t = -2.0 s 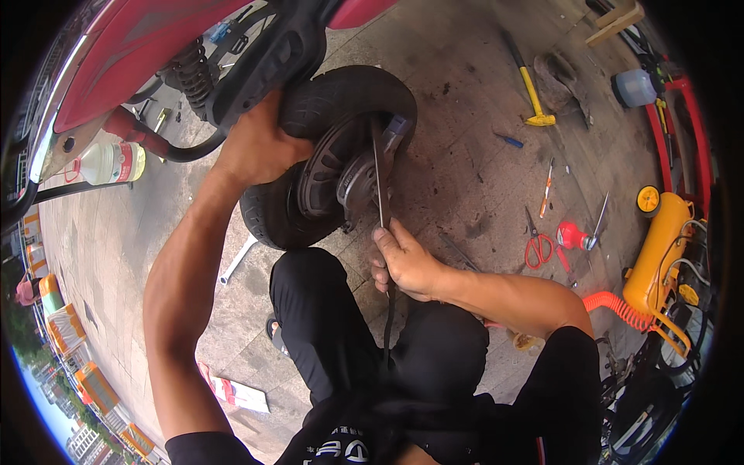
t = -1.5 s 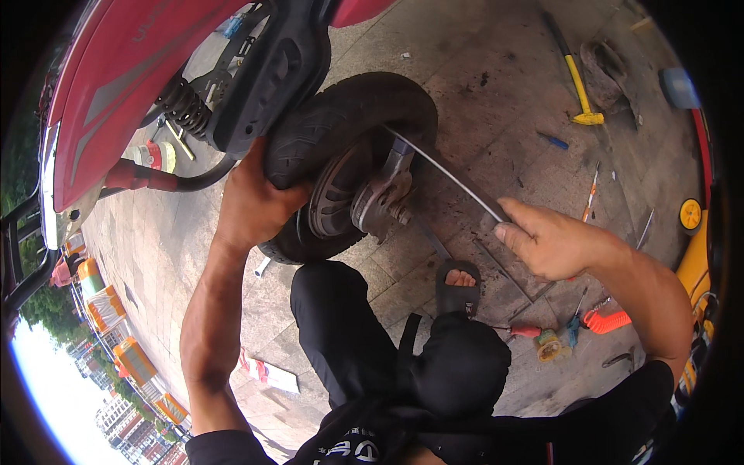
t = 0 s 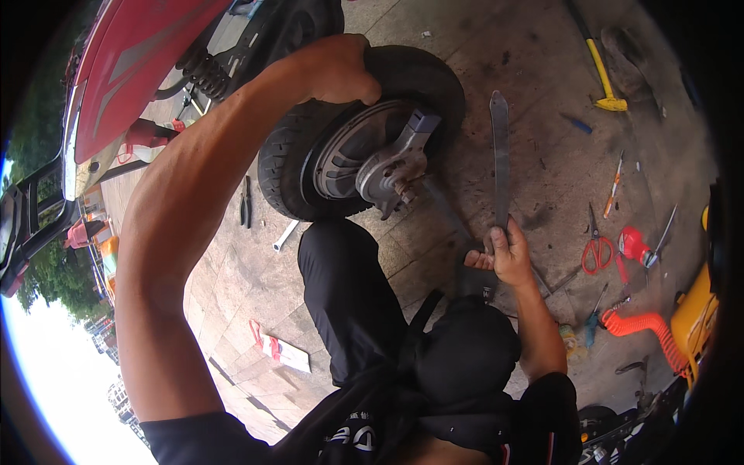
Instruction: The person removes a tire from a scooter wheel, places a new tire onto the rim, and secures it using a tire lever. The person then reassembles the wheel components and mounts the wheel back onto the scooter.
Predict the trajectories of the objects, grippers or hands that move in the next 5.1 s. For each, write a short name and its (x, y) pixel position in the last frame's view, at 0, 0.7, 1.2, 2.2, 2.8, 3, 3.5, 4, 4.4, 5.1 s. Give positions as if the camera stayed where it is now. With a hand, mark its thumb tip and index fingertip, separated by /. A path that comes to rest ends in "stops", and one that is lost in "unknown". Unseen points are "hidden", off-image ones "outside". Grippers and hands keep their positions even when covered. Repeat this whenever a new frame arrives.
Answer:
flat steel tire lever: (500, 180) (429, 169) (419, 183) (397, 198) (404, 203) (400, 206) (399, 195) (405, 200) (422, 172) (434, 192)
left hand: (371, 96)/(356, 65) (368, 91)/(357, 56) (367, 94)/(351, 61) (364, 90)/(350, 53) (359, 89)/(349, 46) (353, 87)/(349, 53) (381, 91)/(358, 69) (362, 90)/(346, 59) (345, 96)/(339, 45) (347, 107)/(334, 70)
right hand: (494, 231)/(485, 230) (435, 186)/(433, 205) (420, 191)/(418, 208) (401, 190)/(392, 188) (407, 186)/(397, 188) (402, 182)/(391, 190) (385, 174)/(390, 171) (396, 176)/(391, 184) (426, 176)/(414, 193) (433, 201)/(432, 226)

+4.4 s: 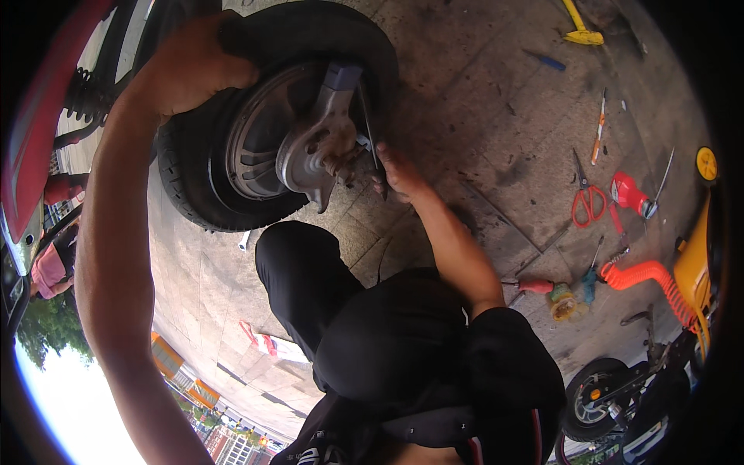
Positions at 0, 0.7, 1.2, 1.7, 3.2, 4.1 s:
scooter wheel with black tire: (277, 119) (275, 120) (273, 120) (274, 123) (261, 124) (261, 126)
flat steel tire lever: (372, 139) (384, 161) (353, 135) (356, 143) (441, 39) (456, 19)
left hand: (244, 77)/(234, 23) (245, 90)/(229, 52) (242, 94)/(224, 39) (245, 84)/(227, 43) (239, 120)/(218, 77) (233, 189)/(213, 159)
right hand: (377, 143)/(367, 164) (384, 172)/(389, 200) (359, 158)/(361, 158) (361, 169)/(359, 174) (541, 52)/(520, 34) (541, 29)/(521, 18)

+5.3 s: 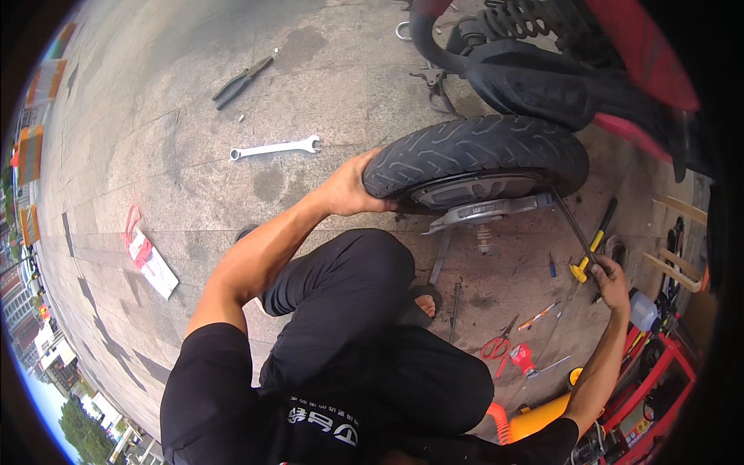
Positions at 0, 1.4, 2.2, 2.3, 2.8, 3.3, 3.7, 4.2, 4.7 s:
scooter wheel with black tire: (474, 169) (504, 177) (510, 192) (505, 191) (502, 190) (505, 191) (495, 190) (484, 184) (494, 189)
flat steel tire lever: (575, 230) (539, 218) (547, 217) (546, 214) (537, 216) (542, 233) (540, 245) (536, 263) hidden
left hand: (393, 208)/(399, 157) (500, 152)/(476, 85) (510, 180)/(506, 127) (506, 178)/(498, 126) (497, 174)/(507, 112) (501, 170)/(518, 111) (497, 181)/(509, 121) (490, 157)/(493, 112) (488, 174)/(492, 118)
right hand: (592, 268)/(589, 259) (533, 233)/(537, 215) (536, 221)/(543, 222) (536, 220)/(543, 221) (525, 223)/(530, 213) (530, 237)/(542, 211) (519, 169)/(538, 121) (517, 156)/(539, 123) (527, 168)/(540, 125)

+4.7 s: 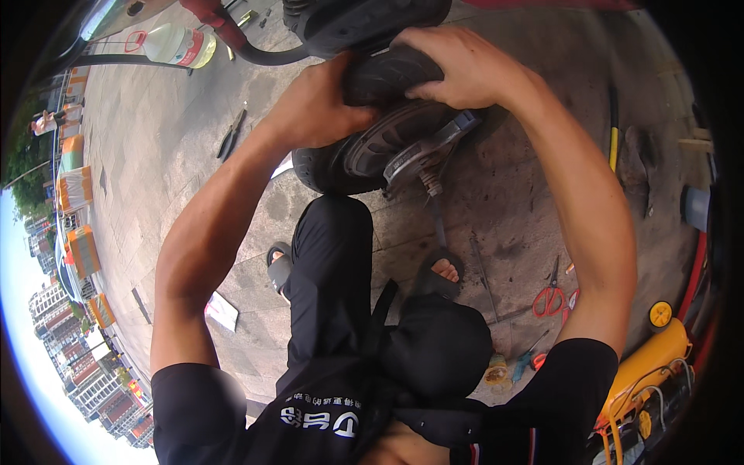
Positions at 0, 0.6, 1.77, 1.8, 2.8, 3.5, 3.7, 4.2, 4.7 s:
scooter wheel with black tire: (393, 122) (381, 120) (404, 113) (405, 112) (406, 115) (398, 112) stops
flat steel tire lever: hidden hidden (462, 172) (470, 186) (410, 167) (398, 181) (422, 182) (410, 153) (462, 204)
left hand: (370, 113)/(359, 69) (353, 130)/(339, 89) (447, 79)/(434, 52) (449, 80)/(434, 54) (479, 94)/(454, 51) (491, 103)/(473, 76) (492, 99)/(476, 75) (490, 92)/(467, 73) (488, 95)/(466, 66)
right hand: (416, 87)/(398, 45) (399, 97)/(385, 54) (480, 213)/(483, 189) (494, 213)/(495, 192) (412, 185)/(397, 201) (412, 176)/(389, 180) (421, 188)/(396, 184) (393, 181)/(382, 181) (451, 202)/(434, 187)

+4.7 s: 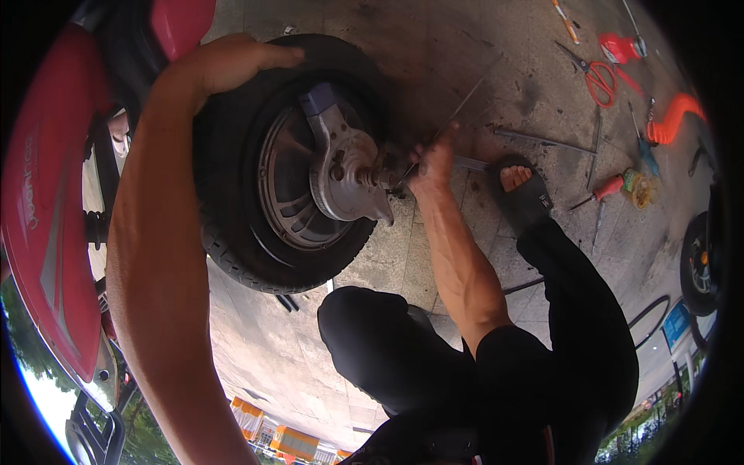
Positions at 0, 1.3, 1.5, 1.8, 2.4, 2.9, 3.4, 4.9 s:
scooter wheel with black tire: (295, 163) (297, 158) (303, 161) (307, 160) (308, 156) (309, 157) (310, 165) (283, 142)
flat steel tire lever: (451, 119) (375, 126) (377, 129) (382, 133) (390, 148) (401, 141) (384, 193) (493, 51)
left hand: (305, 56)/(273, 65) (308, 61)/(272, 70) (299, 73)/(261, 67) (293, 89)/(265, 72) (293, 90)/(267, 74) (293, 86)/(264, 75) (308, 86)/(282, 79) (232, 137)/(179, 105)
right hand: (441, 134)/(416, 143) (389, 144)/(383, 154) (395, 159)/(394, 178) (394, 164)/(400, 176) (408, 192)/(407, 195) (426, 179)/(430, 198) (413, 192)/(422, 212) (537, 73)/(540, 65)

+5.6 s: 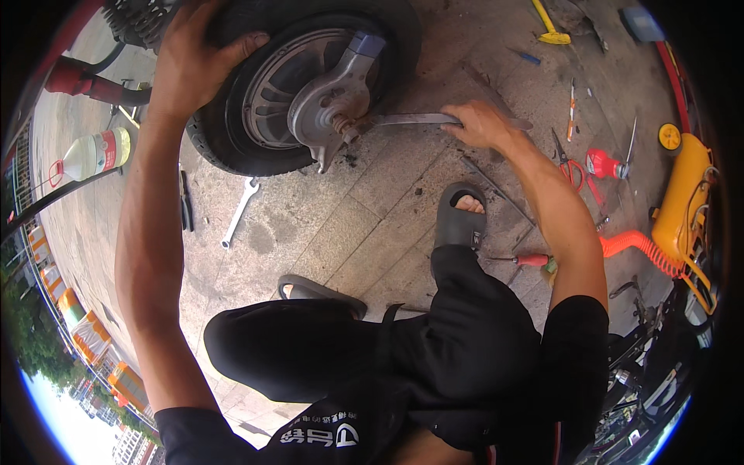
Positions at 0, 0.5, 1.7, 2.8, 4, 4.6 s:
scooter wheel with black tire: (302, 79) (301, 66) (305, 77) (303, 75) (317, 143) (345, 138)
flat steel tire lever: (428, 119) (501, 71) (505, 86) stops
left hand: (257, 37)/outside (214, 113)/(176, 91) (216, 121)/(214, 103) (236, 130)/(221, 106) (244, 212)/(227, 165) (270, 219)/(240, 169)
right hand: (451, 128)/(447, 114) (511, 92)/(513, 81) outside outside (426, 201)/(410, 109) (430, 121)/(405, 76)

